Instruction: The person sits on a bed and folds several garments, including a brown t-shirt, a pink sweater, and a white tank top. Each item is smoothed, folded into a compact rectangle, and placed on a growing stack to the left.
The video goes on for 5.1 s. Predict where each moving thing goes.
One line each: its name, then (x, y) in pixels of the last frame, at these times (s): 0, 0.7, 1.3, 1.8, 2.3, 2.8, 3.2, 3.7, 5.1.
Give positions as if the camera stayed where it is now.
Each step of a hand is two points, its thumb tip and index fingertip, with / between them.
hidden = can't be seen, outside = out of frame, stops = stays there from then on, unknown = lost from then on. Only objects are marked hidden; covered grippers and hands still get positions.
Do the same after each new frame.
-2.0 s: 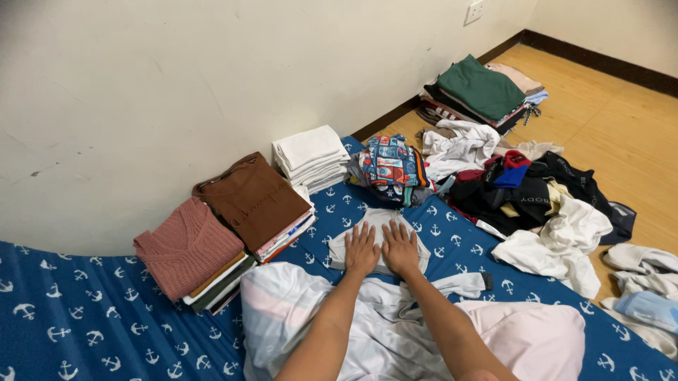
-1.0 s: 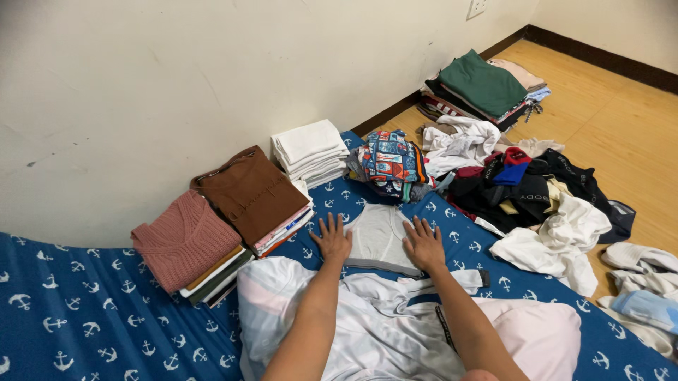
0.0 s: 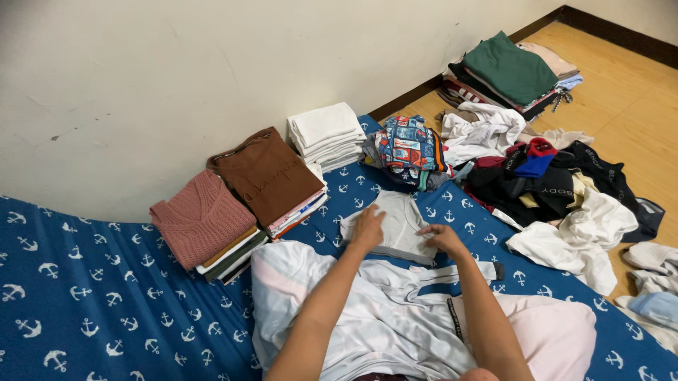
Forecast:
light gray underwear: (396, 228) (383, 224) (375, 217) (371, 218) (370, 221) (376, 222) (374, 222) (371, 217) (375, 222)
left hand: (378, 228)/(385, 213) (361, 240)/(368, 228) (355, 210)/(353, 214) (351, 222)/(357, 219) (348, 235)/(354, 222) (364, 232)/(375, 226) (372, 254)/(388, 251) (356, 241)/(356, 229) (362, 256)/(387, 253)
right hand: (424, 244)/(417, 233) (394, 231)/(399, 206) (350, 231)/(352, 201) (365, 250)/(372, 238) (379, 250)/(377, 240) (393, 209)/(393, 200) (392, 207)/(386, 192) (374, 227)/(369, 220) (396, 189)/(395, 187)

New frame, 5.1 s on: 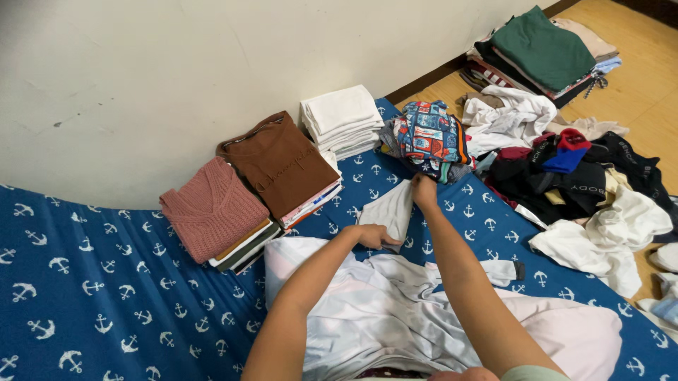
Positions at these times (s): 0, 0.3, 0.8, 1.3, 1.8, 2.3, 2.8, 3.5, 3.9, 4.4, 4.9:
left hand: (375, 247)/(401, 245) (369, 208)/(373, 208) (366, 210)/(370, 211) (366, 219)/(369, 211) (370, 223)/(364, 206) (361, 223)/(366, 205) (357, 225)/(365, 206) (358, 226)/(365, 203) (359, 227)/(364, 203) (358, 225)/(366, 203) (364, 224)/(367, 202)
right hand: (414, 180)/(412, 177) (418, 191)/(419, 182) (409, 212)/(410, 206) (395, 217)/(391, 196) (372, 248)/(366, 227) (391, 215)/(386, 198) (389, 203)/(398, 182) (377, 239)/(377, 215) (381, 216)/(386, 195) (377, 213)/(385, 194) (374, 239)/(366, 221)

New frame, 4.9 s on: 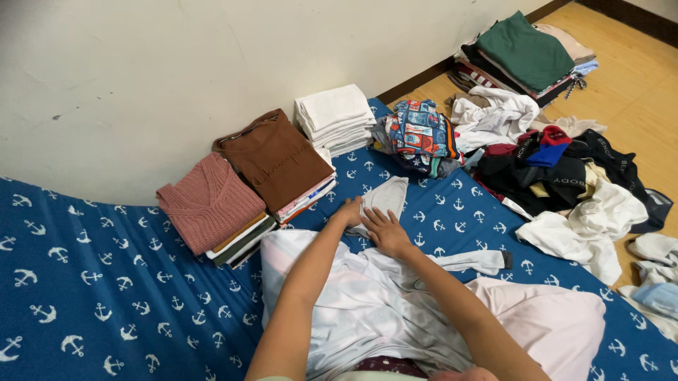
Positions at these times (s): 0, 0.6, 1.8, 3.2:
light gray underwear: (383, 203) (375, 212) (387, 203) (377, 215)
left hand: (359, 220)/(362, 199) (352, 220)/(361, 200) (365, 226)/(385, 199) (357, 212)/(372, 202)
right hand: (369, 234)/(361, 216) (379, 198)/(386, 180) (386, 230)/(376, 213) (389, 228)/(391, 203)

